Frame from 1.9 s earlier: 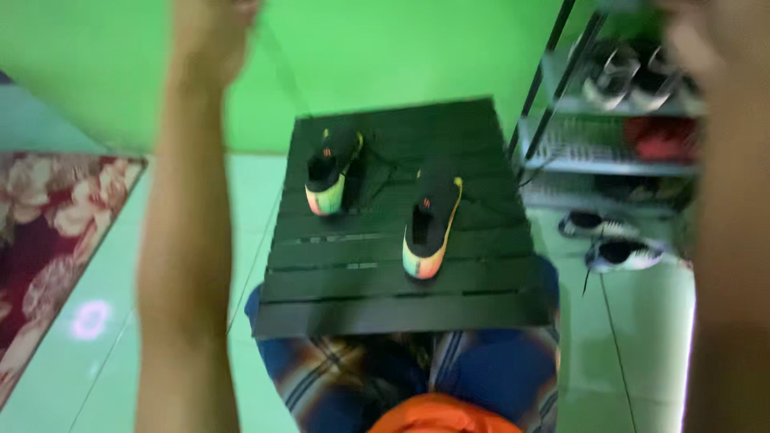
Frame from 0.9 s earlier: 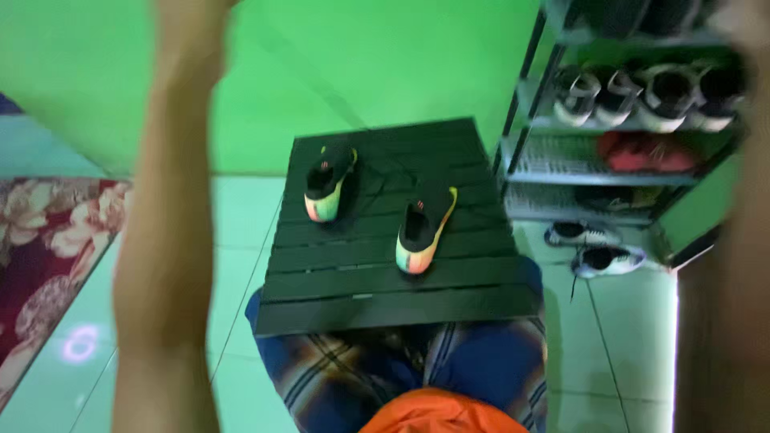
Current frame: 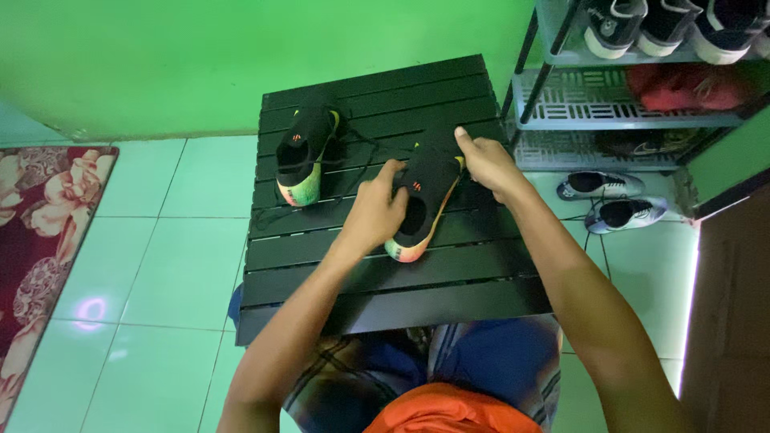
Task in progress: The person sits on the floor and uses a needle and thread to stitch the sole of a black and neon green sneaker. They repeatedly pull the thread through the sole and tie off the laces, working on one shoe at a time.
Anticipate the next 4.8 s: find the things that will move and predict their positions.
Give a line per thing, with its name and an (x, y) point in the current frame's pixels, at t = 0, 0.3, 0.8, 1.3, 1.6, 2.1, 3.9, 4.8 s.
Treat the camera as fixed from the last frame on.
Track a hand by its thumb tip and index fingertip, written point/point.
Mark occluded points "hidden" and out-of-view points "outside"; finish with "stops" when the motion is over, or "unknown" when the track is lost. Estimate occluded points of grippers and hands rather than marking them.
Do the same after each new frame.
black and neon green sneaker: (426, 192) (446, 154) (445, 141) (445, 143) (437, 133) (436, 140) (438, 173) (438, 221)
black shoelace: (383, 154) (383, 154) (383, 154) (383, 154) (383, 154) (383, 154) (501, 219) (463, 195)
left hand: (404, 192)/(405, 163) (403, 205)/(394, 162) (431, 246)/(408, 217) (418, 240)/(423, 218) (394, 207)/(401, 239) (385, 200)/(404, 206) (413, 200)/(423, 227) (421, 225)/(397, 262)
right hand: (459, 128)/(461, 158) (487, 103)/(488, 105) (483, 106)/(495, 92) (486, 108)/(495, 96) (475, 106)/(481, 85) (454, 116)/(471, 84) (578, 188)/(597, 182) (457, 190)/(453, 173)

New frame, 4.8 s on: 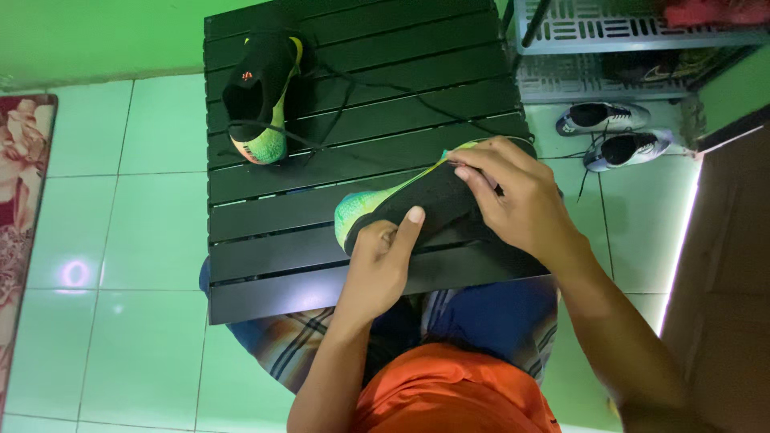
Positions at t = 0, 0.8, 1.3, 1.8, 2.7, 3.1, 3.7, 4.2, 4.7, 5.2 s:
black and neon green sneaker: (436, 202) (455, 212) (440, 188) (447, 182) (440, 173) (441, 173) (446, 182) (448, 187) (444, 188) (441, 186)
black shoelace: (463, 166) (489, 170) (463, 185) (465, 185) (443, 192) (444, 196) (452, 197) (453, 202) (456, 199) (452, 191)
left hand: (415, 215)/(390, 260) (465, 226)/(434, 182) (444, 206)/(425, 173) (439, 203)/(428, 175) (429, 201)/(419, 177) (434, 211)/(426, 184) (439, 217)/(435, 191) (445, 214)/(439, 189) (449, 220)/(444, 192) (440, 212)/(439, 180)
right hand: (458, 173)/(454, 152) (467, 166)/(468, 154) (468, 184)/(471, 170) (476, 188)/(480, 181) (450, 196)/(458, 192) (448, 205)/(458, 202) (455, 209)/(458, 206) (458, 207)/(455, 207) (464, 204)/(462, 205) (458, 198)/(460, 195)

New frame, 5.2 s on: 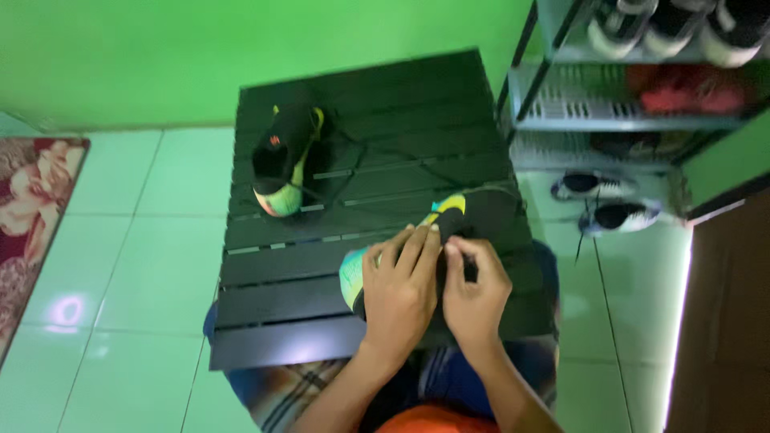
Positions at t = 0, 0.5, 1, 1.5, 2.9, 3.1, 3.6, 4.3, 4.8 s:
black and neon green sneaker: (436, 236) (430, 210) (418, 200) (410, 205) (409, 220) (407, 218) (411, 215) (413, 168) (455, 183)
black shoelace: (448, 238) (438, 214) (423, 205) (423, 207) (446, 209) (433, 208) (429, 168) (412, 182) (398, 194)
left hand: (435, 260)/(434, 231) (424, 234)/(425, 203) (412, 218)/(405, 196) (413, 228)/(410, 204) (412, 219)/(408, 207) (411, 217)/(407, 204) (420, 219)/(408, 203) (379, 196)/(369, 178) (378, 215)/(365, 163)
right hand: (452, 247)/(455, 243) (442, 223)/(441, 217) (428, 209)/(429, 202) (427, 211)/(427, 208) (466, 6)/(474, 12) (434, 141)/(449, 144) (417, 103)/(420, 107) (435, 134)/(458, 82) (494, 117)/(451, 112)

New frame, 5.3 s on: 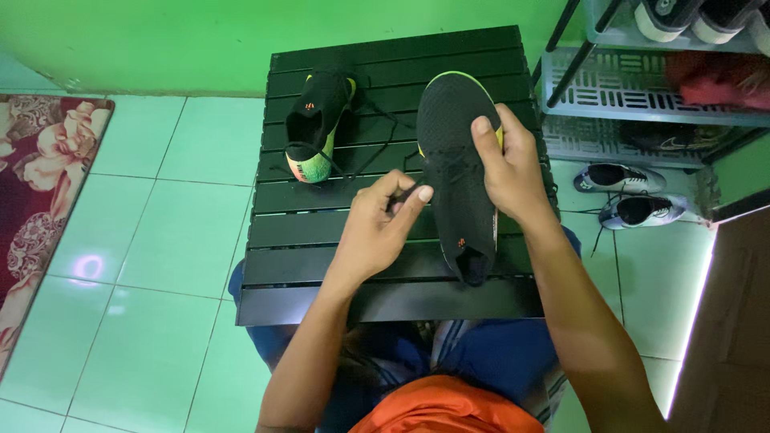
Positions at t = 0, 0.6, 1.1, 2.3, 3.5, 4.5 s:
black and neon green sneaker: (460, 176) (458, 188) (489, 184) (451, 212) (435, 175) (429, 183)
black shoelace: (409, 190) (375, 183) (242, 171) (429, 173) (409, 196) (399, 201)
left hand: (427, 191)/(413, 197) (335, 195)/(342, 205) (83, 194)/(106, 200) (410, 174)/(418, 165) (407, 201)/(406, 192) (389, 170)/(392, 147)
right hand: (477, 121)/(466, 121) (473, 128)/(477, 149) (510, 115)/(491, 136) (452, 162)/(442, 160) (443, 202)/(460, 150) (412, 205)/(432, 169)

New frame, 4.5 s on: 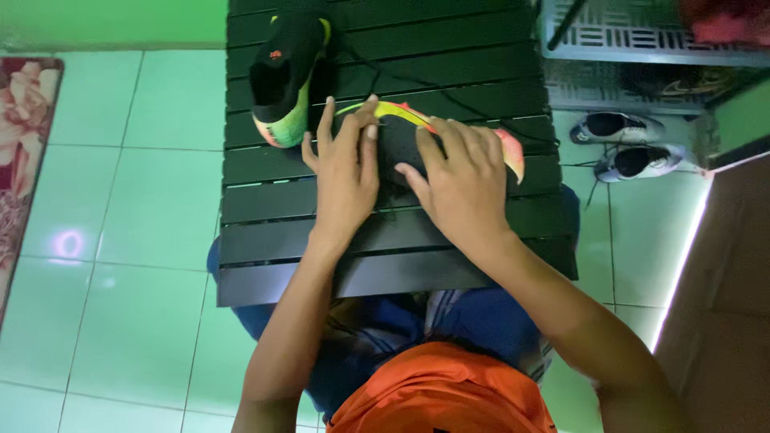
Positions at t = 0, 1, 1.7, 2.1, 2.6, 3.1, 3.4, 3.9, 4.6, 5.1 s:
black and neon green sneaker: (421, 147) (405, 143) (379, 150) (377, 153) (373, 157) (375, 163) (379, 163) (382, 162) (381, 158) (392, 168)
black shoelace: (387, 168) (350, 155) (315, 138) (316, 138) (315, 143) (315, 148) (318, 152) (309, 151) (320, 151) (332, 143)
left hand: (374, 132)/(377, 104) (384, 163)/(378, 152) (379, 169)/(365, 156) (379, 170)/(367, 163) (376, 172)/(365, 169) (373, 175)/(365, 171) (370, 178)/(365, 170) (372, 175)/(365, 166) (379, 172)/(367, 155) (412, 204)/(374, 193)
right hand: (402, 173)/(424, 131) (401, 154)/(412, 126) (394, 156)/(398, 138) (393, 156)/(396, 143) (392, 161)/(391, 147) (388, 169)/(384, 153) (385, 174)/(381, 153) (386, 165)/(385, 149) (391, 145)/(392, 135) (421, 112)/(421, 110)

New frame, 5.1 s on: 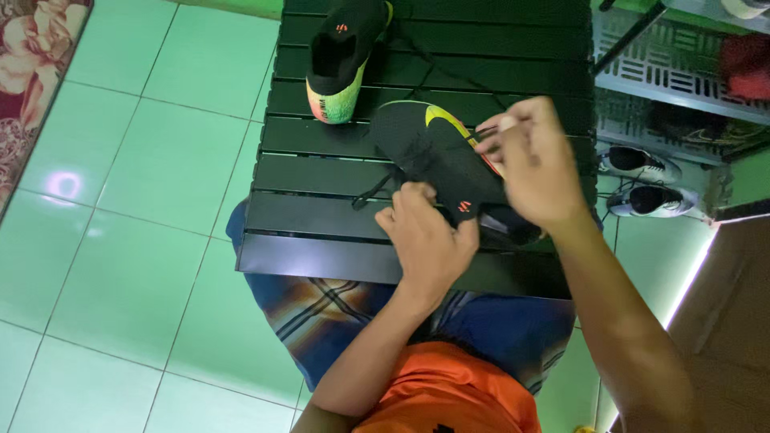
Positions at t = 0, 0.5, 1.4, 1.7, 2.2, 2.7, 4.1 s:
black and neon green sneaker: (455, 168) (491, 109) (513, 96) (511, 83) (562, 103) (609, 105) (542, 113)
black shoelace: (476, 135) (559, 144) (686, 153) (667, 117) stops
left hand: (468, 208)/(433, 191) (443, 187)/(444, 169) (452, 160)/(451, 160) (463, 165)/(466, 167) (471, 188)/(454, 177) (510, 235)/(517, 172) (425, 185)/(482, 178)
right hand: (502, 117)/(501, 115) outside (694, 169)/(686, 176) (665, 145)/(667, 130) (669, 63)/(624, 54) (742, 83)/(701, 28) (666, 71)/(606, 31)

